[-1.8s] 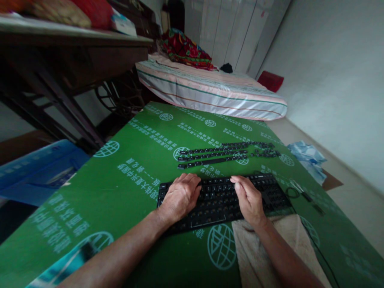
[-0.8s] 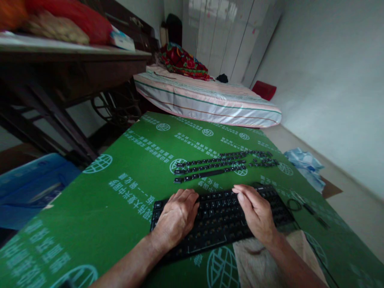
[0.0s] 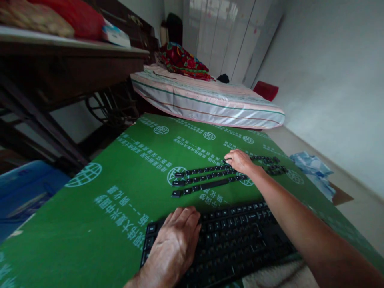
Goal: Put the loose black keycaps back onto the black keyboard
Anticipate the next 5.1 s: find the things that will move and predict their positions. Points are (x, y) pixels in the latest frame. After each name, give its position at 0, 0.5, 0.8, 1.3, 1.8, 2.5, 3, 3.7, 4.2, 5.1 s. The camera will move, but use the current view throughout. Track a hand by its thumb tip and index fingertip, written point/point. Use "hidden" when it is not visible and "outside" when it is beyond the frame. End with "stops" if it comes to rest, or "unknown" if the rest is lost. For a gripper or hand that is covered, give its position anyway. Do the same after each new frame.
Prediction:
black keycap: (226, 161) (225, 161) (225, 161) (223, 163) (230, 218) (228, 227) stops
left hand: (197, 224)/(202, 219) (196, 226)/(203, 217) (196, 225)/(203, 217) (197, 226)/(202, 218) (201, 225)/(203, 220) (203, 226)/(204, 219) (204, 226)/(204, 219) (203, 226)/(204, 221) (204, 228)/(205, 220) (221, 248)/(225, 243)
right hand: (227, 161)/(224, 162) (226, 164)/(223, 163) (226, 164)/(224, 164) (224, 167)/(225, 168) (233, 226)/(232, 227) (231, 238)/(225, 236) (231, 239)/(224, 237) (230, 238)/(224, 237) stops

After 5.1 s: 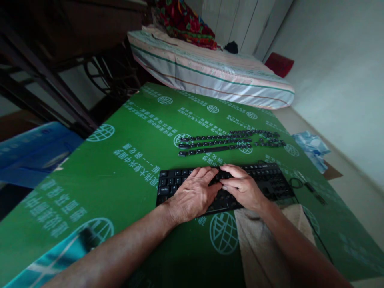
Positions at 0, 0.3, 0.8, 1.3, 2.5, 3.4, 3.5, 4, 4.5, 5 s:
black keycap: (221, 178) (227, 173) stops
left hand: (216, 190)/(219, 189) (215, 192)/(222, 185) (215, 191)/(223, 183) (215, 191)/(224, 183) (215, 191)/(222, 182) (215, 191)/(221, 181) (215, 191)/(220, 181) (212, 189)/(219, 181) (208, 190)/(218, 181) (201, 188)/(212, 180)
right hand: (224, 185)/(218, 185) (233, 179)/(228, 174) (235, 175)/(231, 172) (236, 174)/(231, 172) (240, 172)/(235, 172) (274, 162)/(272, 160) (275, 162)/(276, 160) (272, 163)/(273, 163) (270, 163)/(271, 163) (266, 163)/(267, 163)

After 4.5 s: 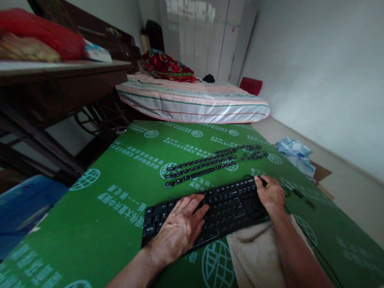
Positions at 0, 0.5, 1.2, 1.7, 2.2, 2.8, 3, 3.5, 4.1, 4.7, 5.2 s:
left hand: (199, 220)/(208, 208) (192, 220)/(203, 208) (191, 216)/(201, 206) (195, 214)/(201, 202) (198, 211)/(198, 199) (203, 200)/(199, 192) (203, 199)/(200, 192) (198, 206)/(198, 196) (187, 209)/(189, 201) (186, 215)/(190, 207) (188, 219)/(194, 210)
right hand: (257, 177)/(260, 177) (254, 178)/(256, 177) (253, 177)/(253, 177) (253, 177)/(253, 176) (253, 175)/(253, 177) (253, 175)/(253, 178) (252, 175)/(253, 178) (252, 176)/(253, 179) (251, 179)/(253, 180) stops

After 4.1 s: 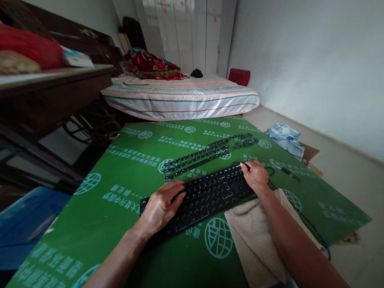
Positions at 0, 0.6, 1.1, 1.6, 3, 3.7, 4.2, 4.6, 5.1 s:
left hand: (185, 195)/(187, 190) (185, 201)/(188, 195) (187, 204)/(192, 196) (190, 201)/(195, 195) stops
right hand: (242, 164)/(244, 165) (242, 166)/(244, 166) (242, 167)/(245, 166) (239, 164)/(241, 163) (209, 148)/(208, 149) (209, 142)/(210, 143) (209, 148)/(207, 149) (209, 149)/(207, 150) (202, 148)/(203, 146)

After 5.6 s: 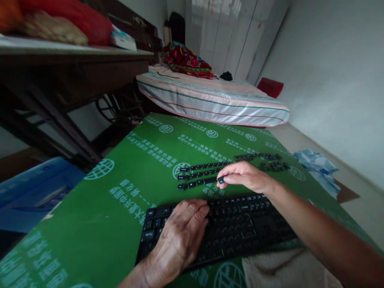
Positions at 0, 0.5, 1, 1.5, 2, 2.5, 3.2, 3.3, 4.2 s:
black keycap: (221, 181) (212, 221) (213, 225) (212, 224) (213, 226) (215, 230) (238, 218) (240, 218) (225, 218)
left hand: (203, 222)/(212, 211) (210, 229)/(213, 220) (211, 232)/(215, 220) (213, 235)/(212, 223) (210, 233)/(212, 224) (213, 237)/(215, 229) (210, 233)/(214, 228) (214, 242)/(218, 239) (217, 250)/(220, 251)
right hand: (224, 181)/(217, 182) (214, 221)/(209, 221) (214, 219)/(210, 224) (219, 227)/(211, 220) (219, 232)/(210, 225) (219, 234)/(214, 231) (240, 222)/(234, 217) (243, 220)/(237, 215) (228, 221)/(223, 217)

